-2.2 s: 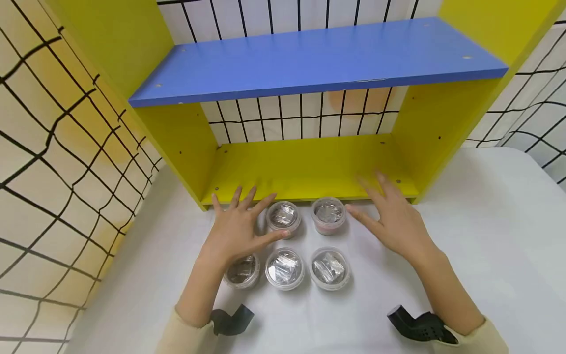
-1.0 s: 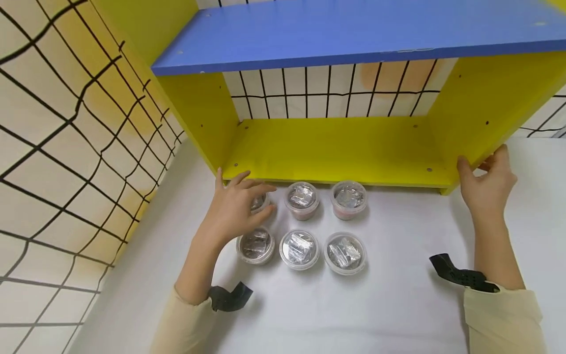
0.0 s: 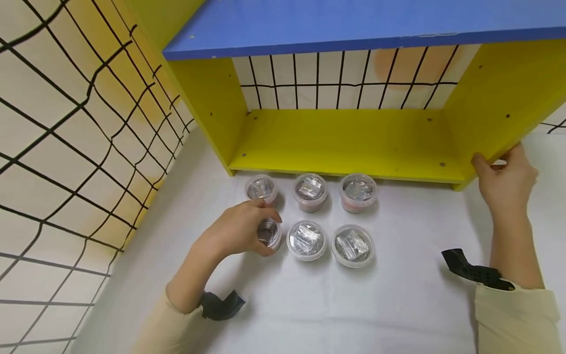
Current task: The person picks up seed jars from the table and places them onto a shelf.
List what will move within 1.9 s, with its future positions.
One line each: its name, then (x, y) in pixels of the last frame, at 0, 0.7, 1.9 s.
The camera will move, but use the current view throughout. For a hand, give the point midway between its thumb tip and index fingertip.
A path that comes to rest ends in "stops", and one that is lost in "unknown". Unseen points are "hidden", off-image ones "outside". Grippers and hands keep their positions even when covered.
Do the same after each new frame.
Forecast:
orange-label seed jar: (266, 235) (266, 231) (260, 217)
left hand: (280, 238) (279, 237) (277, 219)

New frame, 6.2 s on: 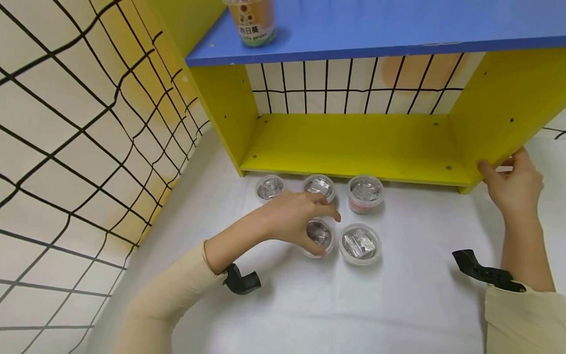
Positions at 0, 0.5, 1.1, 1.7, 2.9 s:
orange-label seed jar: (317, 238) (319, 240) (320, 239) (317, 235) (325, 143)
left hand: (335, 237) (332, 246) (332, 246) (330, 242) (346, 149)

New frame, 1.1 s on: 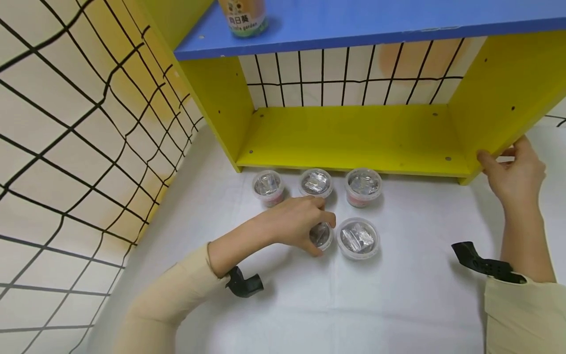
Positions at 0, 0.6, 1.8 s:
orange-label seed jar: (317, 235) (314, 231) (319, 137)
left hand: (330, 242) (327, 237) (341, 143)

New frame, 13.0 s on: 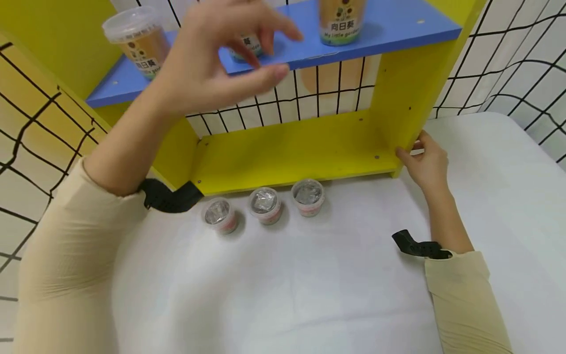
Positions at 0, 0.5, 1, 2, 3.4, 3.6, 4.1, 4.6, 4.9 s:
pink-label seed jar: (220, 215) (220, 215) (218, 214) (219, 213) (206, 173) (207, 170) stops

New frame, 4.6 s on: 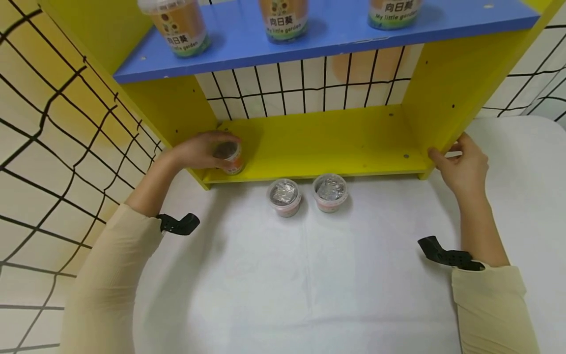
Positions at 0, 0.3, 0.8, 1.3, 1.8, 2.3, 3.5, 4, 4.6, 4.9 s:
pink-label seed jar: (285, 197) (285, 197) (285, 197) (285, 197) (287, 196) (288, 196) (288, 187) (290, 161) (294, 153) (296, 151)
left hand: (241, 156) (247, 151) (256, 174) (292, 192) (301, 199) (300, 198) (301, 188) (305, 163) (308, 154) (309, 151)

